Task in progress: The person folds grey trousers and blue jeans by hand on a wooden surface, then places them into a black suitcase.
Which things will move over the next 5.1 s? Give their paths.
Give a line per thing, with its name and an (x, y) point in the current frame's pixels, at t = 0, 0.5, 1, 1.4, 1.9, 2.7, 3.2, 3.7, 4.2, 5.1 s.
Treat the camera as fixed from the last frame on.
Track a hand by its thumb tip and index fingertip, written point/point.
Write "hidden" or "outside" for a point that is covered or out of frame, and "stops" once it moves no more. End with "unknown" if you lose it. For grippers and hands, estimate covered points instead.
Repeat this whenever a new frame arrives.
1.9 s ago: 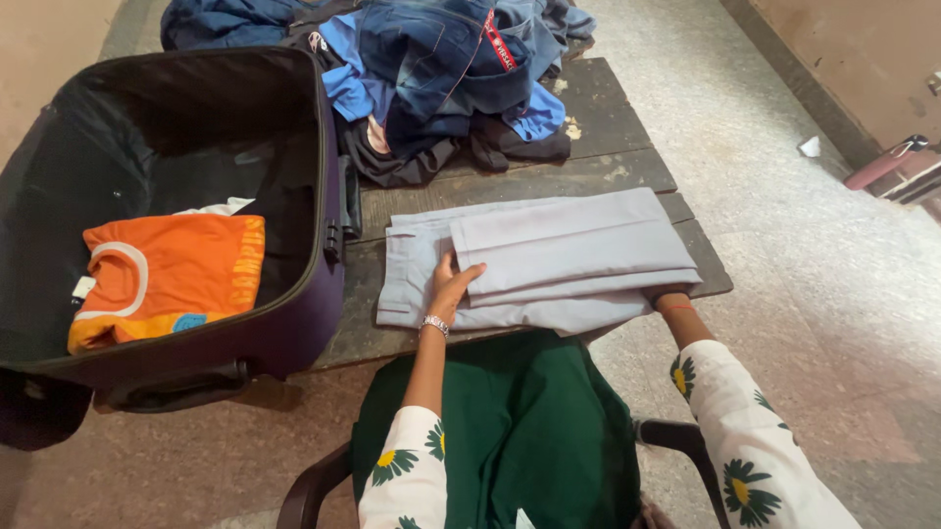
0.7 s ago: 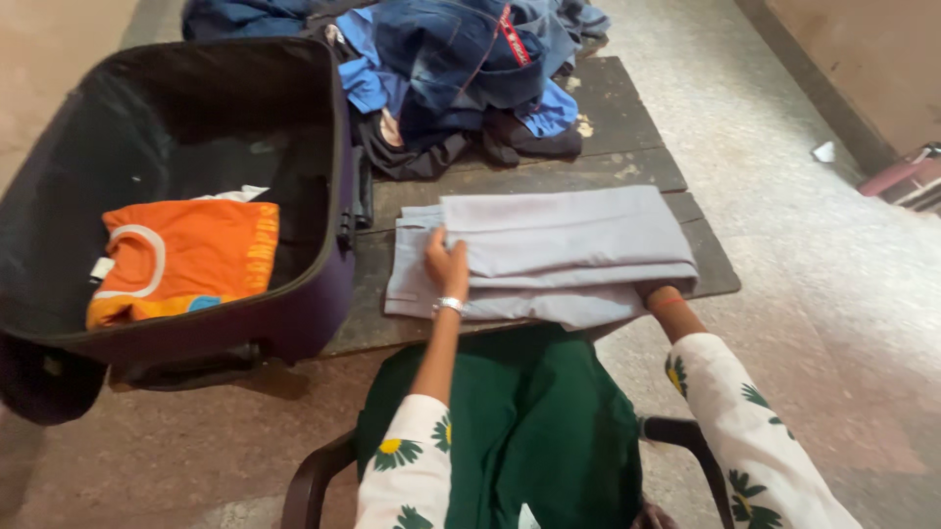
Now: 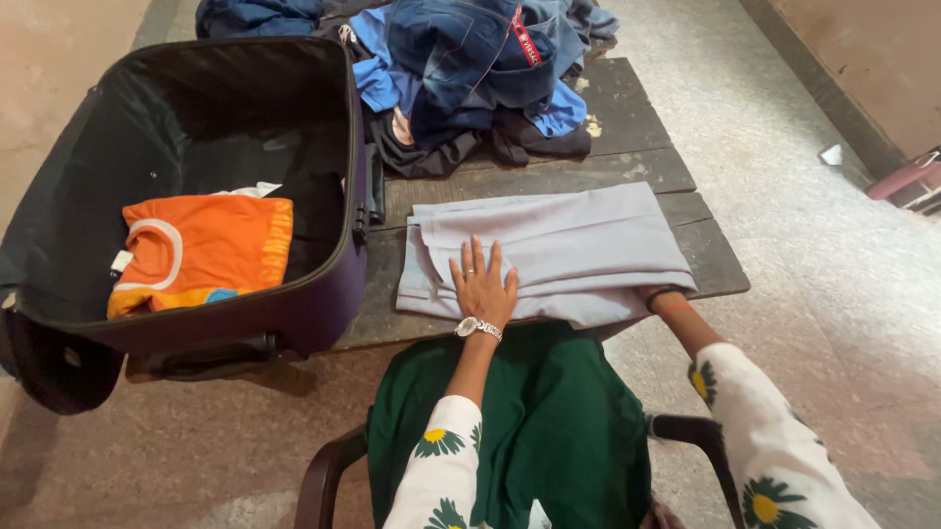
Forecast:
light grey trousers: (544, 257) (537, 255) (537, 255) (537, 255) (537, 255) (537, 255) (537, 255) (537, 255) (538, 250) (594, 231)
left hand: (514, 269)/(495, 239) (514, 276)/(496, 245) (505, 281)/(488, 249) (506, 282)/(489, 249) (487, 248)/(469, 227) (487, 251)/(465, 219) (487, 251)/(464, 219) (488, 253)/(465, 221) (488, 252)/(465, 220) (518, 269)/(496, 234)
right hand: (626, 268)/(628, 257) (611, 315)/(604, 293) (529, 256)/(534, 227) (575, 249)/(587, 223) (583, 241)/(599, 216) (584, 240)/(600, 215) (583, 240)/(599, 215) (618, 241)/(634, 220) (645, 224)/(658, 210) (706, 194)/(689, 161)

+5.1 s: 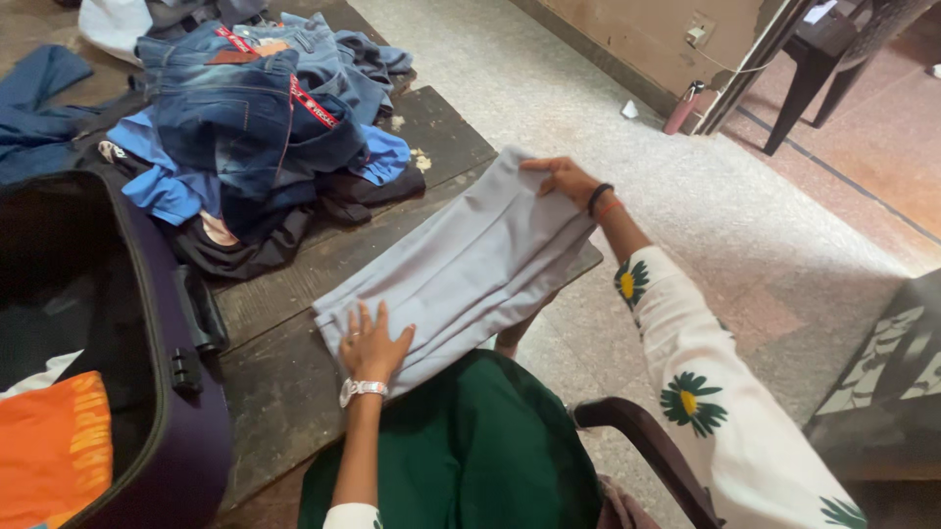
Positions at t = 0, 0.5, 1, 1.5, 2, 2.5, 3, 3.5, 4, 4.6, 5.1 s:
light grey trousers: (453, 276) (469, 279) (442, 294) (448, 291) (433, 283) (427, 288) (409, 305) (380, 315) (380, 320) (381, 325) (339, 350)
left hand: (410, 326)/(375, 301) (434, 329)/(405, 300) (434, 332)/(404, 302) (430, 339)/(397, 300) (372, 316)/(342, 308) (396, 340)/(363, 333) (426, 382)/(379, 392) (410, 391)/(366, 416) (373, 404)/(358, 412) (313, 430)/(351, 408) (311, 397)/(305, 383)
right hand: (545, 191)/(519, 167) (500, 194)/(466, 166) (444, 258)/(407, 226) (398, 330)/(373, 299) (380, 314)/(361, 299) (386, 325)/(359, 302) (378, 353)/(345, 332) (351, 379)/(342, 356) (404, 425)/(373, 369) (387, 392)/(374, 374) (390, 375)/(365, 352)

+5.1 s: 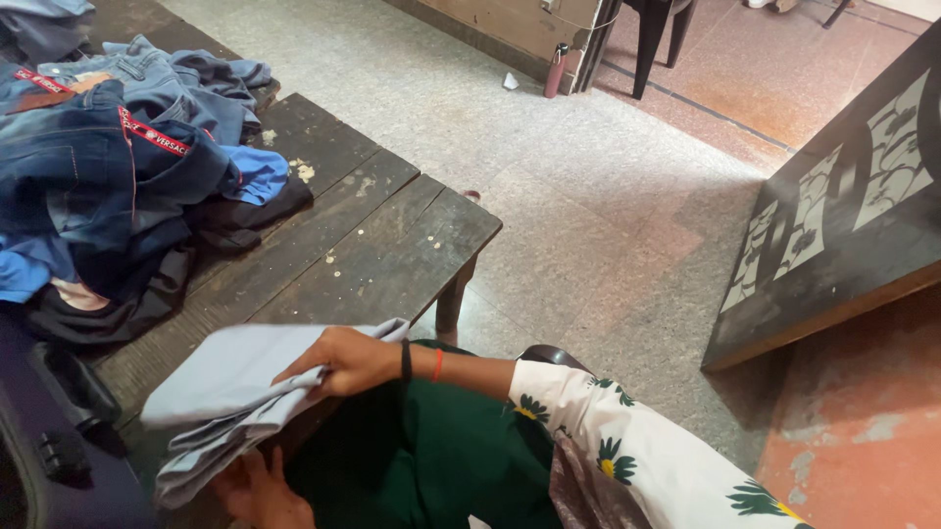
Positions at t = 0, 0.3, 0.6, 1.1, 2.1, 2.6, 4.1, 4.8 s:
light grey trousers: (250, 389) (264, 405) (277, 359) (285, 365) (302, 356) (306, 357) (327, 385) (296, 343)
left hand: (235, 448)/(226, 436) (231, 431)/(213, 418) (231, 400)/(204, 390) (235, 372)/(230, 392) (270, 394)/(249, 417) (249, 398)/(229, 419) (296, 416)/(284, 432) (235, 365)/(227, 362)
right hand: (312, 398)/(277, 383) (321, 343)/(302, 331) (309, 287)/(298, 282) (296, 298)/(298, 269) (302, 354)/(292, 315) (314, 339)/(308, 305) (359, 339)/(368, 319) (355, 284)/(352, 309)

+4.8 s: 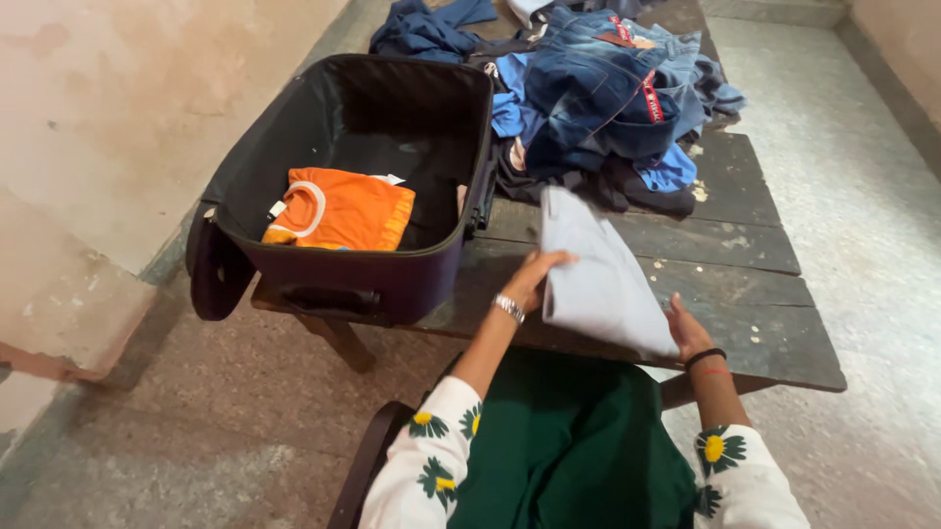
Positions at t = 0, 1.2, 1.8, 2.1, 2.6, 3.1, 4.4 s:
light grey trousers: (600, 279) (371, 141) (382, 189) (387, 207) stops
left hand: (568, 255)/(558, 250) (374, 153)/(349, 151) (386, 201)/(374, 207) (410, 166)/(386, 178) (410, 218)/(379, 215) (422, 227)/(396, 220) (608, 129)/(612, 93)
right hand: (668, 286)/(640, 299) (671, 287)/(634, 297) (668, 285)/(632, 295) (668, 287)/(633, 296) (666, 290)/(634, 301) (667, 300)/(639, 309) (625, 308)/(631, 315)

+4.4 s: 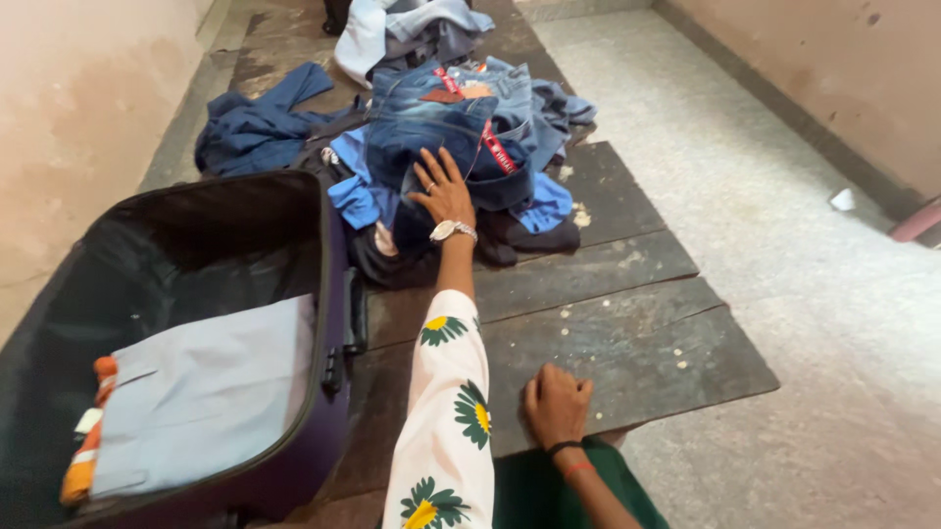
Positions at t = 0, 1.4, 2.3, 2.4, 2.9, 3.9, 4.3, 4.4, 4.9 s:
blue jeans with red side stripes: (445, 147) (466, 315) (465, 331) (468, 329) (479, 363) (599, 355) (561, 353) (556, 347) (523, 395)
left hand: (453, 183)/(441, 147) (420, 410)/(426, 394) (455, 403)/(433, 389) (444, 410)/(403, 400) (447, 408)/(408, 396) (449, 391)/(433, 383) (445, 353)/(430, 341) (420, 342)/(418, 328) (417, 519)/(368, 528)
right hand: (531, 378)/(540, 383) (529, 388)/(538, 367) (495, 306)/(506, 292) (506, 307)/(506, 284) (471, 439)/(446, 428) (810, 262)/(829, 285) (674, 348)/(710, 322) (677, 346)/(704, 319) (703, 316)/(729, 300)

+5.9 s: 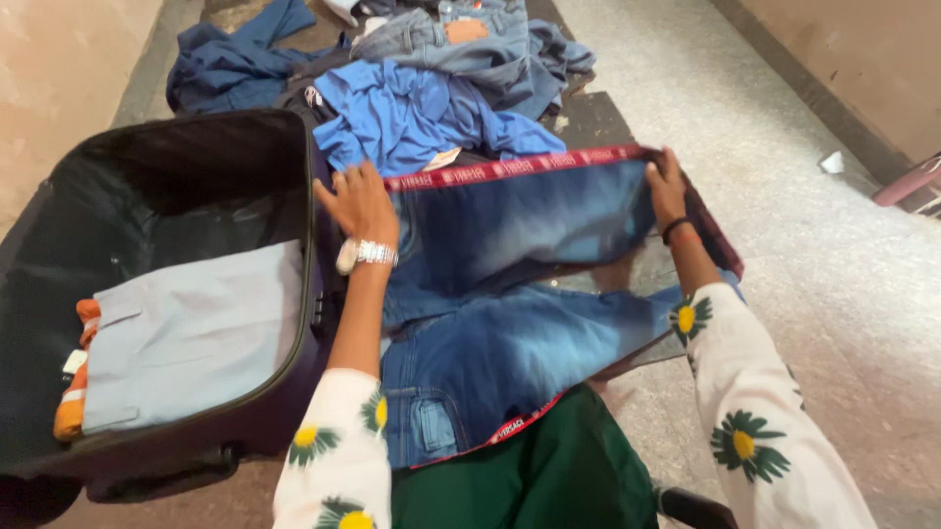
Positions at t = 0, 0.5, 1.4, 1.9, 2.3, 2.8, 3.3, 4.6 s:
blue jeans with red side stripes: (507, 294) (482, 304) (492, 312) (497, 320) (501, 335) (493, 318) (494, 335) (496, 337)
left hand: (378, 187)/(374, 183) (448, 360)/(436, 340) (417, 450)/(415, 439) (369, 401)/(386, 390) (350, 451)/(361, 446) (341, 421)/(363, 414) (346, 459)/(352, 458) (440, 328)/(418, 302)
right hand: (649, 168)/(664, 146) (702, 291)/(704, 282) (589, 395)/(590, 421) (643, 319)/(614, 315) (782, 309)/(757, 293) (771, 223)/(772, 217) (765, 319)/(771, 323) (595, 280)/(606, 255)

